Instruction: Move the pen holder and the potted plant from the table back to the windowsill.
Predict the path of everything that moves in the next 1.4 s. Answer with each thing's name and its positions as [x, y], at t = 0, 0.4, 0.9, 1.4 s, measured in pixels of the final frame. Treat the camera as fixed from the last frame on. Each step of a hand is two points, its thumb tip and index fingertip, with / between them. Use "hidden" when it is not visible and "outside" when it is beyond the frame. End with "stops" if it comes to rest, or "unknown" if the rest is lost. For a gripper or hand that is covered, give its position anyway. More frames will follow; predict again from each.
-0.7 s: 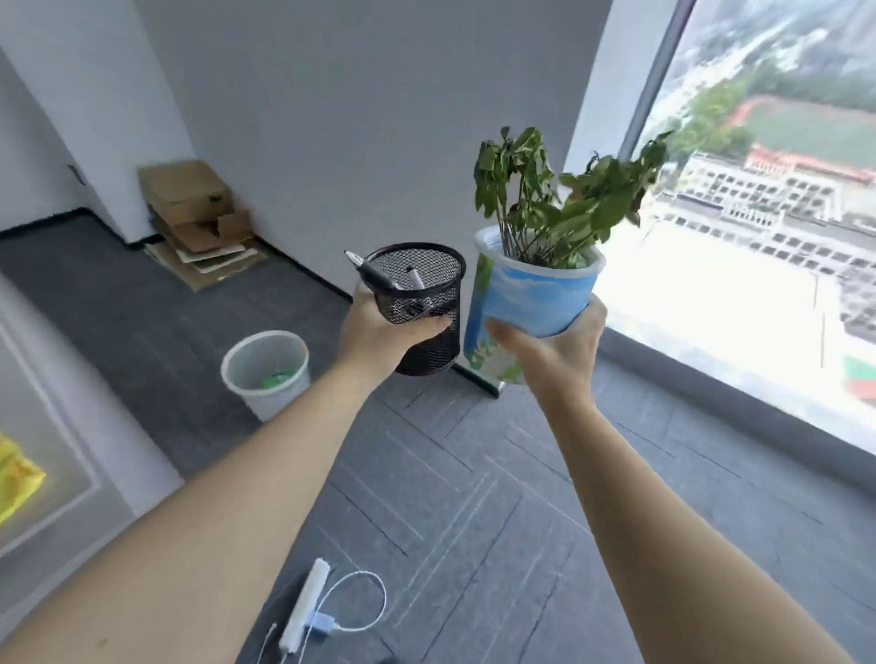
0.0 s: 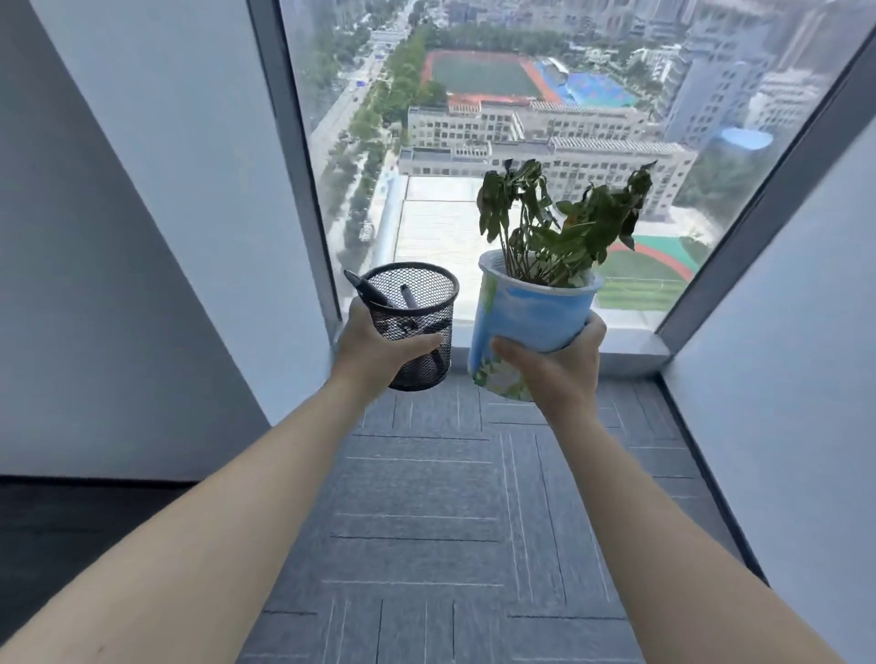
black mesh pen holder with pens: [412, 324] [503, 253] [493, 250] [485, 310]
green plant in blue pot: [538, 294] [586, 235] [548, 239] [526, 304]
left hand: [446, 333]/[396, 298] [527, 258]/[492, 239] [507, 255]/[485, 244] [496, 316]/[478, 307]
right hand: [495, 338]/[562, 305] [558, 260]/[602, 248] [531, 255]/[559, 249] [513, 316]/[534, 310]

